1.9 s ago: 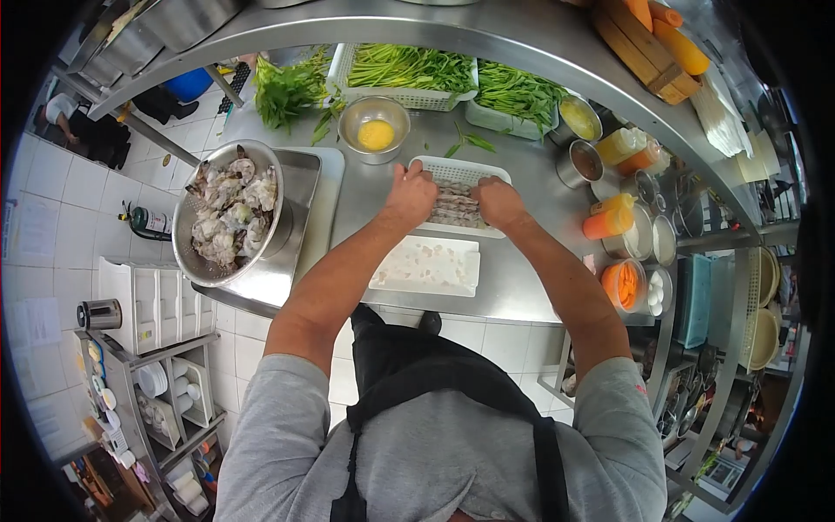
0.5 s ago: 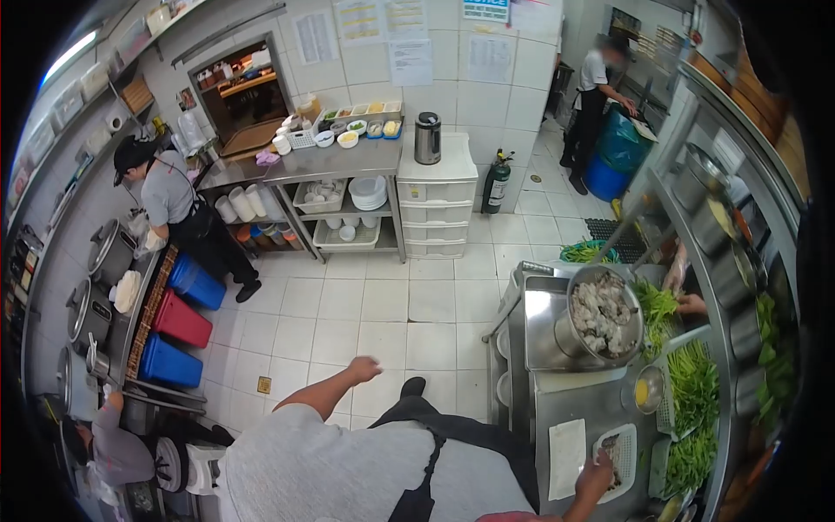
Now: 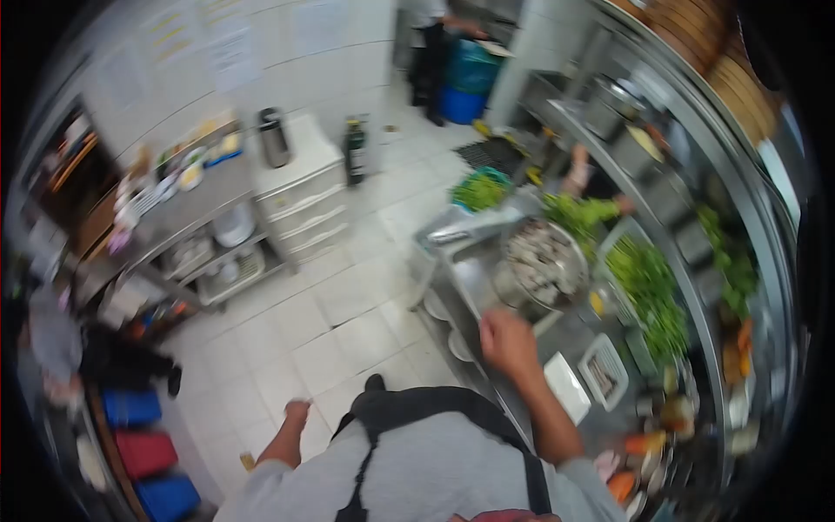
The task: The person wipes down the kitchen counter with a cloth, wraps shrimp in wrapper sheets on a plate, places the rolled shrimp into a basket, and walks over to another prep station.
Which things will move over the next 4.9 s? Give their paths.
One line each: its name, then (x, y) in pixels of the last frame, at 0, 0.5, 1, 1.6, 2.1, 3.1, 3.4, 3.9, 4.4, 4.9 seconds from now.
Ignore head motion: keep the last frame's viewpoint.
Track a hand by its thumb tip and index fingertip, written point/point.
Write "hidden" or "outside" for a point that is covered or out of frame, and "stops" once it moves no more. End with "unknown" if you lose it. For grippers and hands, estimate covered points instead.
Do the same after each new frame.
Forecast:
left hand: (313, 403)/(310, 408) (301, 379)/(300, 374) (290, 387)/(287, 378) (264, 301)/(265, 305) (291, 281)/(288, 290) (275, 235)/(273, 246) (286, 222)/(282, 230) (318, 173)/(313, 178) (355, 134)/(355, 136) (396, 116)/(391, 118)
right hand: (486, 322)/(491, 328) (531, 212)/(531, 213) (482, 163)/(481, 166) (420, 165)/(421, 165) (425, 171)/(428, 164) (369, 113)/(371, 111) (418, 91)/(420, 92) (498, 98)/(498, 100) (506, 124)/(506, 126) (469, 194)/(476, 200)

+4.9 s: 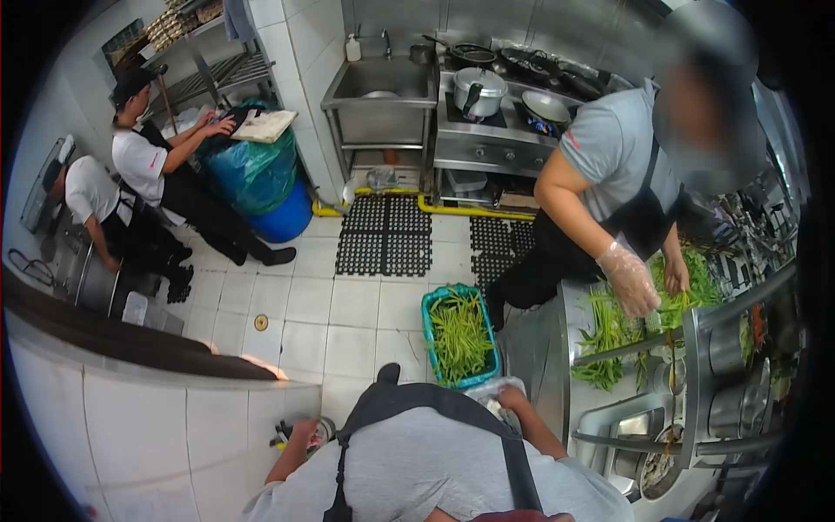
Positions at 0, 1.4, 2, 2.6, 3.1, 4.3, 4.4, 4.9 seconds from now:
left hand: (322, 418)/(320, 424) (354, 335)/(349, 338) (326, 377)/(328, 367) (329, 355)/(323, 349) (386, 318)/(376, 324) (442, 317)/(440, 318) (463, 320)/(463, 319) (407, 319)/(402, 317)
right hand: (491, 398)/(496, 388) (477, 471)/(487, 462) (466, 468)/(470, 468) (447, 461)/(453, 460) (472, 478)/(476, 479) (470, 469)/(462, 474) (470, 473)/(461, 478) (626, 450)/(635, 460)

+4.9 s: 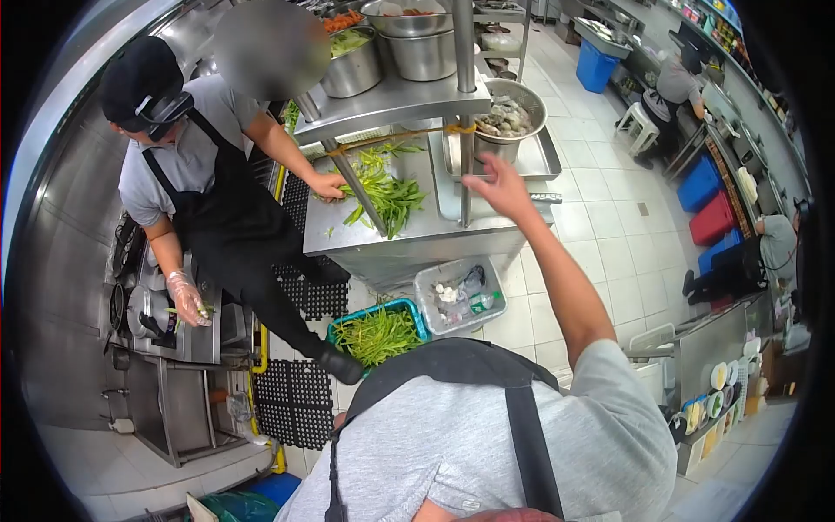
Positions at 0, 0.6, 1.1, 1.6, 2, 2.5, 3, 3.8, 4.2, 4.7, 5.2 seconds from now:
left hand: (355, 404)/(355, 407) (382, 435)/(379, 432) (358, 405)/(358, 407) (384, 440)/(387, 443) (380, 438)/(382, 442) (377, 438)/(382, 444) (383, 446)/(390, 454) (375, 444)/(384, 450) (379, 445)/(386, 451) (371, 444)/(377, 446) (347, 414)/(350, 419)
right hand: (466, 182)/(484, 161) (450, 133)/(451, 133) (447, 133)/(447, 133) (446, 134)/(445, 135) (448, 133)/(446, 133) (452, 132)/(451, 133) (451, 131)/(452, 129) (453, 129)/(454, 131) (454, 129)/(456, 133) (450, 134)/(450, 133) (447, 136)/(447, 136)

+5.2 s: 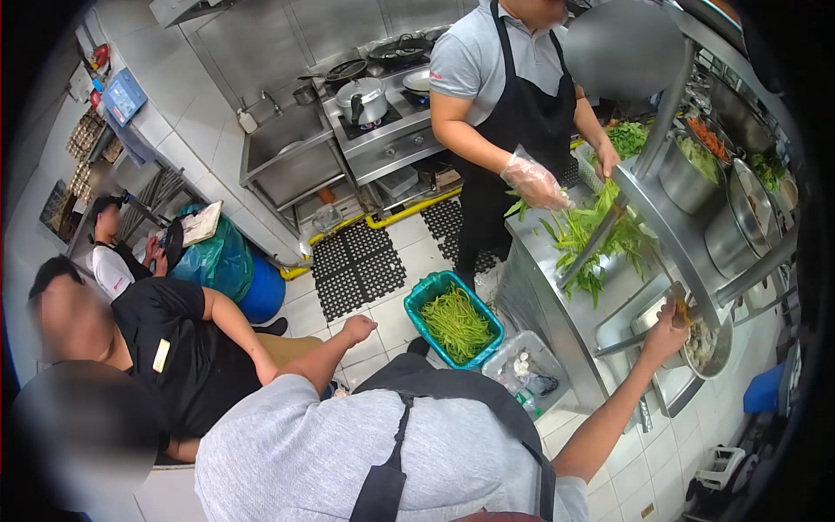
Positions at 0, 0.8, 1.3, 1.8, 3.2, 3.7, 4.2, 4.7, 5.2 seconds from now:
left hand: (378, 324)/(373, 328) (355, 264)/(352, 274) (348, 265)/(344, 275) (352, 237)/(352, 244) (377, 233)/(378, 238) (341, 278)/(341, 278) (335, 283)/(336, 285) (340, 294)/(341, 297) (350, 291)/(352, 295)
right hand: (672, 302)/(671, 301) (687, 310)/(684, 313) (687, 318)/(687, 323) (654, 341)/(667, 370) (600, 434)/(622, 444) (708, 384)/(735, 400) (721, 354)/(751, 371) (746, 323)/(777, 346) (740, 340)/(771, 347)

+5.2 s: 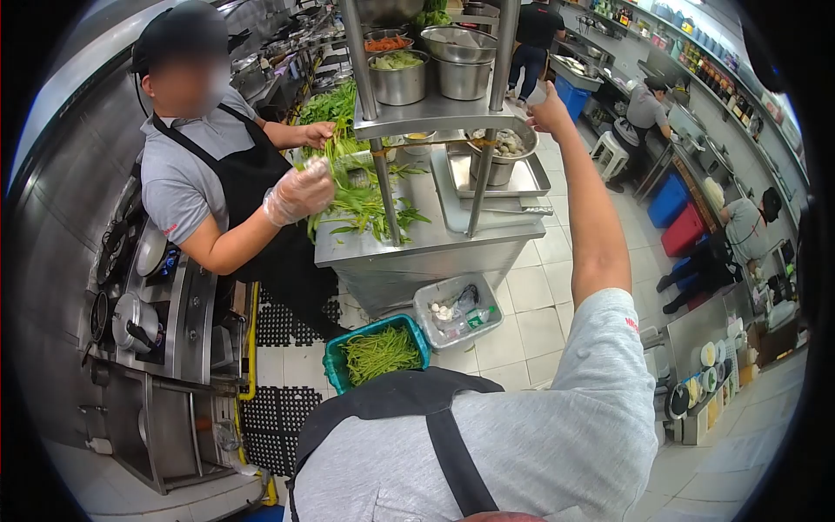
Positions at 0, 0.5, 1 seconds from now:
left hand: (316, 440)/(320, 441) (323, 451)/(324, 450) (319, 470)/(319, 469)
right hand: (528, 106)/(548, 82) (502, 161)/(515, 133) (469, 154)/(476, 141)

